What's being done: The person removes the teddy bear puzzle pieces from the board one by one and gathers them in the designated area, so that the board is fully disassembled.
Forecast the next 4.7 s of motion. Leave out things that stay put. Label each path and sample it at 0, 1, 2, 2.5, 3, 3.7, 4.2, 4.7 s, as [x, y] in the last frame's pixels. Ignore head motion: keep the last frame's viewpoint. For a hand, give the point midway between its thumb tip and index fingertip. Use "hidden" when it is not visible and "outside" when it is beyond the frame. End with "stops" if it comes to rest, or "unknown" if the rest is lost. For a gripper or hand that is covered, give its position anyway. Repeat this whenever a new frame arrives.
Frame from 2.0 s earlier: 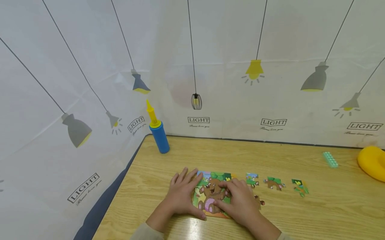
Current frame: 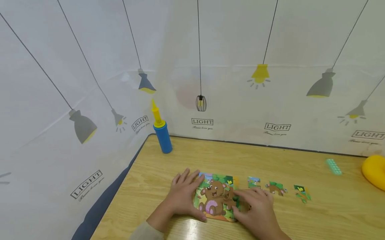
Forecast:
brown bear-torso puzzle piece: [230, 199] [278, 211] stops
right hand: [231, 196] [276, 208] [277, 203] [275, 199] [246, 198] [229, 192] stops

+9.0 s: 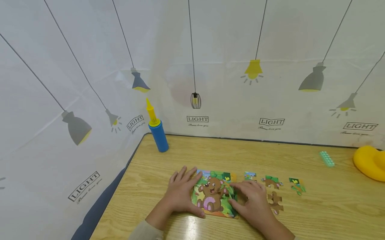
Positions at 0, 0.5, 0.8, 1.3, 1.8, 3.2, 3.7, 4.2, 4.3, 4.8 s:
puzzle piece with bear paw and green leaves: [228, 192] [235, 197] [253, 199] [290, 203] [305, 207] stops
right hand: [228, 189] [237, 195] [253, 197] [287, 200] [301, 204] [298, 201] [297, 199] [267, 198] [258, 198] [224, 199]

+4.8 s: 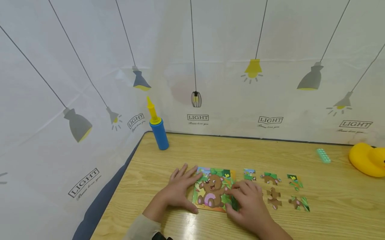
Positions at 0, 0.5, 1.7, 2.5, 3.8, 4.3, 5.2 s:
yellowish corner puzzle piece with bear foot: [200, 200] [200, 200] [201, 200] [201, 198] [207, 199] [242, 207] [254, 215]
right hand: [225, 195] [202, 193] [199, 193] [201, 194] [212, 198] [239, 208] [251, 216]

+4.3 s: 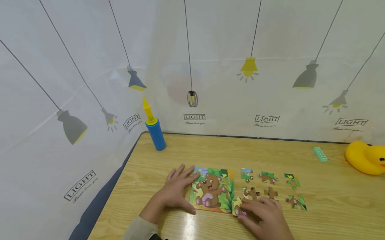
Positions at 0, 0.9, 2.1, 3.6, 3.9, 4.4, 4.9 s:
yellowish corner puzzle piece with bear foot: [239, 207] [252, 214] hidden [254, 215] stops
puzzle piece with pink belly and brown leg: [212, 202] [212, 202] [212, 202] [211, 202] [211, 201] [212, 202] [220, 209]
right hand: [236, 208] [248, 216] [227, 203] [209, 198] [208, 198] [210, 199] [217, 206]

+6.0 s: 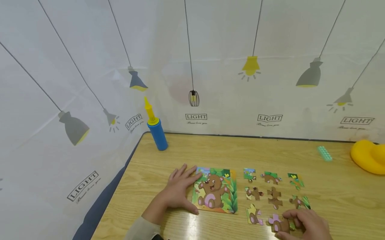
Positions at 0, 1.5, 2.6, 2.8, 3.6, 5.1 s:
green leafy corner puzzle piece: [229, 205] [229, 205] [229, 204] [229, 203] [245, 205] hidden
right hand: [275, 221] [232, 200] [227, 201] [228, 199] [247, 196] unknown

